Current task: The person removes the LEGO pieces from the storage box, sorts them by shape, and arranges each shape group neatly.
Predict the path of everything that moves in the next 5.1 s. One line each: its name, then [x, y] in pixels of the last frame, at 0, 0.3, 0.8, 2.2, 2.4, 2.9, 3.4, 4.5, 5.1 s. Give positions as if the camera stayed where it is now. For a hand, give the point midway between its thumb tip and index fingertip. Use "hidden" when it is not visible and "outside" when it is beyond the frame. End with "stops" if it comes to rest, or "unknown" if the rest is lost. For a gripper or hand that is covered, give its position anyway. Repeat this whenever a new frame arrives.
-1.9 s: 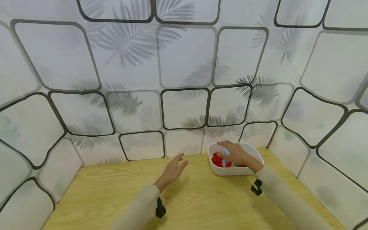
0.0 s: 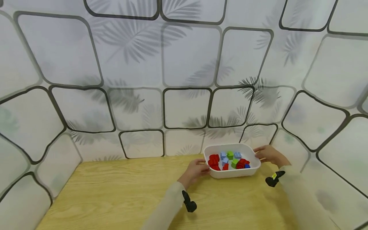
white plastic storage box: [232, 161] [226, 163] [211, 167] [192, 170] stops
red LEGO brick: [213, 162] [213, 162] [213, 162] [213, 162] [213, 162] [213, 162] [213, 162] [177, 168] [177, 168]
left hand: [207, 163] [201, 166] [185, 170] [164, 172] [164, 172] [164, 171] [169, 165] [174, 171] [173, 171]
right hand: [254, 154] [248, 155] [234, 159] [217, 162] stops

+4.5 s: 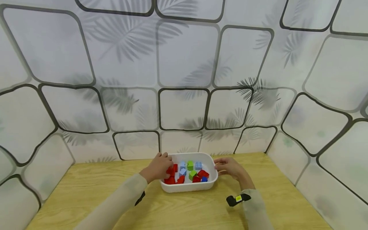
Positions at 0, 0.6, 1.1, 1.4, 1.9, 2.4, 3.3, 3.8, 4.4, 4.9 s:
red LEGO brick: [170, 173] [170, 173] [170, 173] [170, 168] [166, 156] [138, 159] [105, 176] [103, 181] stops
left hand: [169, 173] [169, 173] [169, 172] [172, 169] [163, 156] [135, 159] [103, 178] stops

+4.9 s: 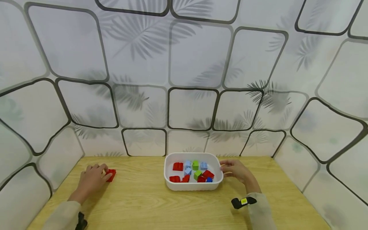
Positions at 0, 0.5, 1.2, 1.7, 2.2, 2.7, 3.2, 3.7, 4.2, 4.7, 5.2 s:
red LEGO brick: [178, 166] [178, 166] [178, 166] [178, 166] [178, 166] [180, 166] [180, 167] [180, 168] [180, 165] [176, 160] [162, 158]
left hand: [109, 175] [112, 170] [148, 157] [170, 159] [179, 163] [182, 165] [181, 167] [180, 168] [181, 166] [177, 159] [163, 157]

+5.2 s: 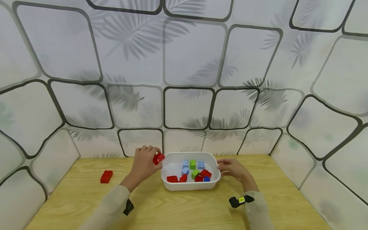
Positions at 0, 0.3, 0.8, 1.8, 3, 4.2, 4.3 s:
red LEGO brick: [159, 158] [143, 161] [121, 170] [114, 175] stops
left hand: [160, 157] [145, 159] [123, 169] [116, 175] [116, 174] [136, 162] [144, 161]

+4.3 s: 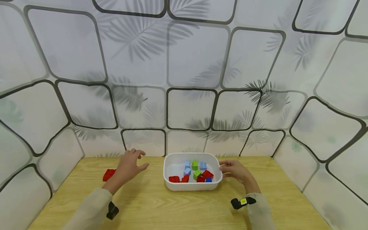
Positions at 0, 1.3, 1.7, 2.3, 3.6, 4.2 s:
red LEGO brick: [174, 180] [176, 179] [176, 177] [177, 175] [176, 161] [154, 158]
left hand: [147, 161] [176, 177] [177, 175] [177, 175] [176, 160] [155, 157]

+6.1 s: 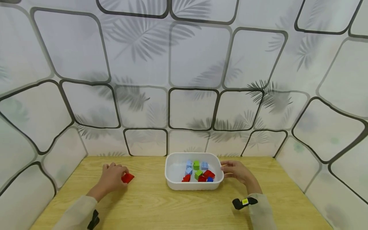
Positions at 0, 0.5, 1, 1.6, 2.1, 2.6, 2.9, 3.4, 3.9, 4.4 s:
left hand: [128, 179] [130, 176] [131, 175] [138, 170] [162, 165] [180, 172] [184, 177] [187, 177] [192, 177] [192, 176]

